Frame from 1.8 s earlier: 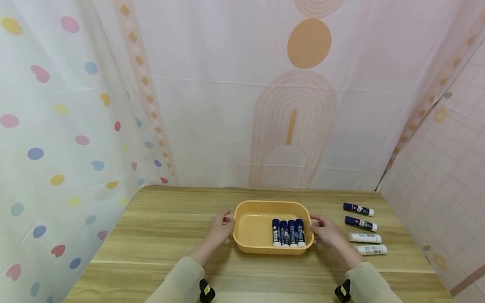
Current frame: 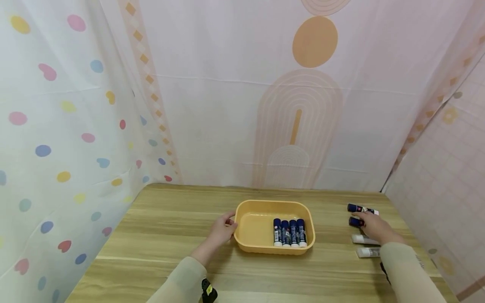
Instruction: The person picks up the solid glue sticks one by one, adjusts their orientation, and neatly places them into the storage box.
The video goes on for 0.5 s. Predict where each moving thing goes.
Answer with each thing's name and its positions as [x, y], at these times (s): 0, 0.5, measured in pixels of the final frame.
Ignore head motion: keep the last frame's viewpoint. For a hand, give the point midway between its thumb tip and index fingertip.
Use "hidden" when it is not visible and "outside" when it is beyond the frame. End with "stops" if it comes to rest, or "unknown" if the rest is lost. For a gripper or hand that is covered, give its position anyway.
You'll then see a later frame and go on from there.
dark blue glue stick: [364, 224] [360, 214]
right hand: [345, 220] [341, 210]

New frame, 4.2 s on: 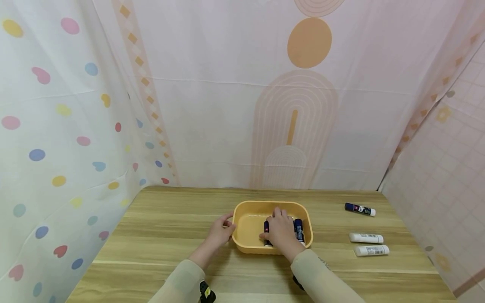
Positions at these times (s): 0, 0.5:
right hand: [252, 227] [272, 208]

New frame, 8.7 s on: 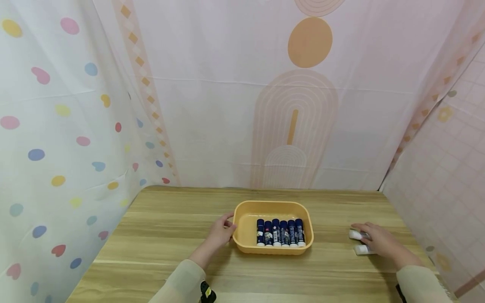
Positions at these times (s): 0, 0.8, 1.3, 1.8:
white glue stick: [365, 237] [349, 214] [341, 215] [317, 211]
right hand: [342, 232] [330, 207] [324, 203] [303, 199]

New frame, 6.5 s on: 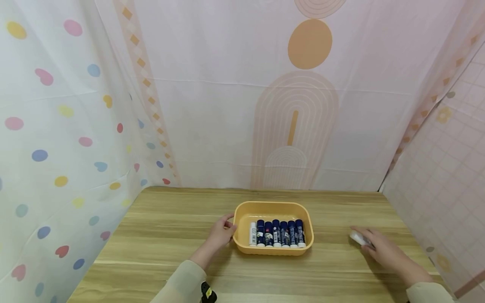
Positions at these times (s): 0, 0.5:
right hand: [344, 235] [338, 223]

